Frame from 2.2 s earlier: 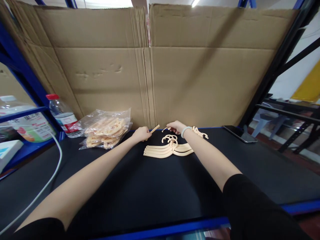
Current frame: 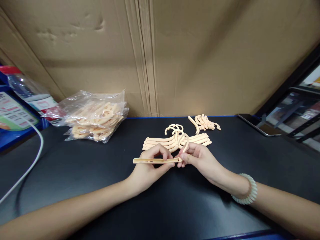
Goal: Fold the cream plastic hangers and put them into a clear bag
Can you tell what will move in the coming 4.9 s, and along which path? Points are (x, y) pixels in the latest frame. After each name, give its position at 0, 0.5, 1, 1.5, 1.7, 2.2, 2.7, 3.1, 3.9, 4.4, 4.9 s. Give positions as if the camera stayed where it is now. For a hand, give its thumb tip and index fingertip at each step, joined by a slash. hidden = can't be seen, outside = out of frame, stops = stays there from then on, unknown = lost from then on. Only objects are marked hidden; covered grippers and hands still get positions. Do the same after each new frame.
cream plastic hanger arm: (155, 161) (155, 155) (154, 152) (153, 150) (151, 149) (148, 154) stops
cream plastic hanger hook: (185, 141) (184, 151) (169, 147) (171, 142) (168, 142) (168, 150) (166, 151) (166, 155) (163, 153) (165, 160) (165, 152)
cream plastic hanger arm: (194, 124) (194, 124) (194, 124) (193, 121) (195, 121) (175, 132) (189, 133) (188, 141) (191, 142) (189, 146) (189, 156)
left hand: (175, 161)/(165, 163) (177, 163)/(170, 161) (178, 163)/(171, 165) (176, 159)/(173, 161) (175, 158)/(172, 159) (174, 160)/(172, 159) (175, 162)/(172, 161) (176, 166)/(174, 162) (175, 163)/(173, 162) (175, 169)/(174, 166) (174, 164)/(172, 162)
right hand: (177, 155)/(182, 157) (175, 162)/(181, 164) (195, 131)/(193, 133) (198, 128)/(195, 131) (204, 119)/(199, 119) (187, 142)/(182, 137) (182, 149)/(181, 143) (178, 157)/(176, 150) (180, 155)/(178, 148) (178, 162)/(175, 154) (176, 168)/(177, 163)

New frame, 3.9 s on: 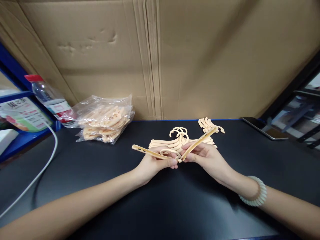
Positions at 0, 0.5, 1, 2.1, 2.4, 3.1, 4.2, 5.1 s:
cream plastic hanger arm: (154, 154) (156, 157) (155, 155) (174, 170) (174, 159) (166, 145) (172, 141) (167, 142)
cream plastic hanger hook: (170, 152) (172, 159) (172, 152) (187, 147) (185, 140) (177, 129) hidden (178, 128)
cream plastic hanger arm: (197, 143) (195, 146) (196, 155) (204, 166) (202, 157) (188, 142) (191, 140) (194, 142)
cream plastic hanger: (185, 148) (185, 148) (185, 148) (185, 148) (185, 148) (177, 136) (181, 134) (179, 133)
cream plastic hanger: (181, 144) (181, 144) (181, 144) (181, 144) (181, 144) (177, 133) (181, 132) (179, 131)
bunch of cream plastic hangers: (180, 140) (180, 140) (180, 140) (180, 140) (180, 140) (176, 129) (181, 129) (178, 128)
left hand: (181, 162)/(179, 162) (182, 169)/(180, 165) (180, 164)/(178, 162) (174, 167)/(174, 167) (170, 161)/(174, 164) (171, 155)/(166, 138) (171, 141)/(170, 131) (165, 158)/(172, 149)
right hand: (186, 155)/(183, 148) (184, 161)/(181, 154) (182, 167)/(183, 163) (212, 167)/(211, 161) (208, 158)/(210, 159) (184, 143)/(185, 130) (187, 139)/(187, 127) (198, 146)/(200, 151)

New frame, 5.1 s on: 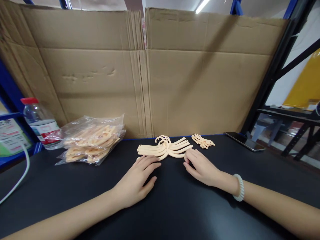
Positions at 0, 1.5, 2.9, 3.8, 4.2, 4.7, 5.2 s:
cream plastic hanger arm: (178, 155) (178, 155) (178, 155) (180, 163) (179, 157) stops
small notched cream hanger extension: hidden hidden (206, 142) (204, 141) (203, 145) (201, 148) (200, 148)
left hand: (153, 176)/(162, 166) (153, 177)/(162, 168) (150, 170)/(156, 158) (149, 164)/(155, 162) stops
right hand: (186, 162)/(189, 166) (193, 169)/(195, 168) (207, 141)/(207, 142) (195, 153)/(201, 152) (194, 152)/(199, 155) (194, 153)/(199, 157) (194, 153)/(197, 156)

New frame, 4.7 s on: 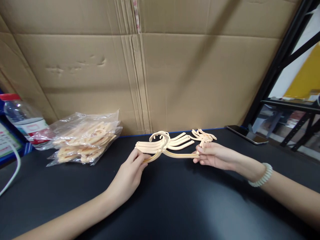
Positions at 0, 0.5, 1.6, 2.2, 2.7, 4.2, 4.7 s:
cream plastic hanger arm: (151, 159) (153, 159) (153, 159) (149, 156) (151, 168) (145, 178) (145, 178)
cream plastic hanger hook: (161, 135) (161, 141) (159, 132) (153, 128) (164, 141) (163, 158) (163, 158)
cream plastic hanger arm: (180, 156) (180, 155) (179, 154) (177, 148) (184, 169) (184, 173) (184, 173)
small notched cream hanger extension: (202, 143) (204, 143) (205, 142) (206, 140) (206, 163) (213, 170) (213, 170)
left hand: (146, 162)/(152, 162) (147, 161)/(153, 161) (147, 162)/(152, 163) (145, 159)/(152, 155) (148, 170)/(152, 166) (136, 155)/(140, 154) (138, 156)/(142, 149)
right hand: (196, 149)/(200, 153) (195, 149)/(198, 152) (194, 149)/(199, 150) (197, 142)/(194, 143) (206, 153)/(202, 150) (198, 155)/(201, 158) (210, 137)/(211, 140)

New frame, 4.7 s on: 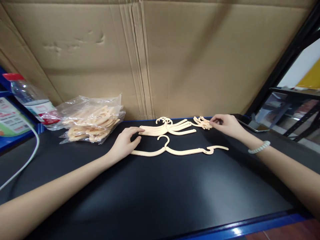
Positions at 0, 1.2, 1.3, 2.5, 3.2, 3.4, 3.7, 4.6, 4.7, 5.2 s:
cream plastic hanger: (167, 131) (167, 131) (167, 131) (166, 124) (167, 127) (168, 128) (169, 129) (165, 125) (164, 125) (167, 155)
small notched cream hanger extension: (207, 122) (203, 117) (203, 114) (212, 121) (204, 124) (204, 124) (205, 123) (209, 116) (208, 119) (214, 144)
left hand: (141, 137)/(145, 132) (142, 138)/(143, 138) (141, 137)/(143, 136) (142, 134)/(134, 136) (143, 136)/(134, 137) (143, 136)/(134, 137) (143, 137)/(134, 137) (147, 141)/(145, 142) (145, 141)/(143, 143) (140, 159)/(139, 158)
right hand: (210, 123)/(211, 125) (211, 114)/(214, 116) (211, 112)/(216, 115) (200, 127)/(204, 127) (199, 130)/(203, 132) (198, 131)/(201, 134) (197, 131)/(202, 132) (201, 122)/(198, 122) (205, 117)/(200, 120) (214, 144)/(214, 142)

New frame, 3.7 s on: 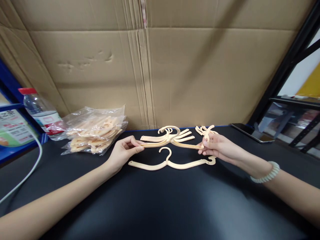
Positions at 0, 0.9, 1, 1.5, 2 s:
cream plastic hanger: (171, 140) (167, 136) (167, 137) (170, 168) (168, 167)
small notched cream hanger extension: (207, 134) (211, 128) (211, 131) (218, 157) (217, 161)
left hand: (145, 149)/(136, 149) (149, 153)/(147, 155) (147, 153)/(145, 155) (142, 173)/(141, 172) (144, 176)/(143, 173)
right hand: (200, 143)/(206, 144) (204, 134)/(201, 133) (208, 129)/(203, 132) (218, 157)/(218, 154) (216, 161)/(218, 159)

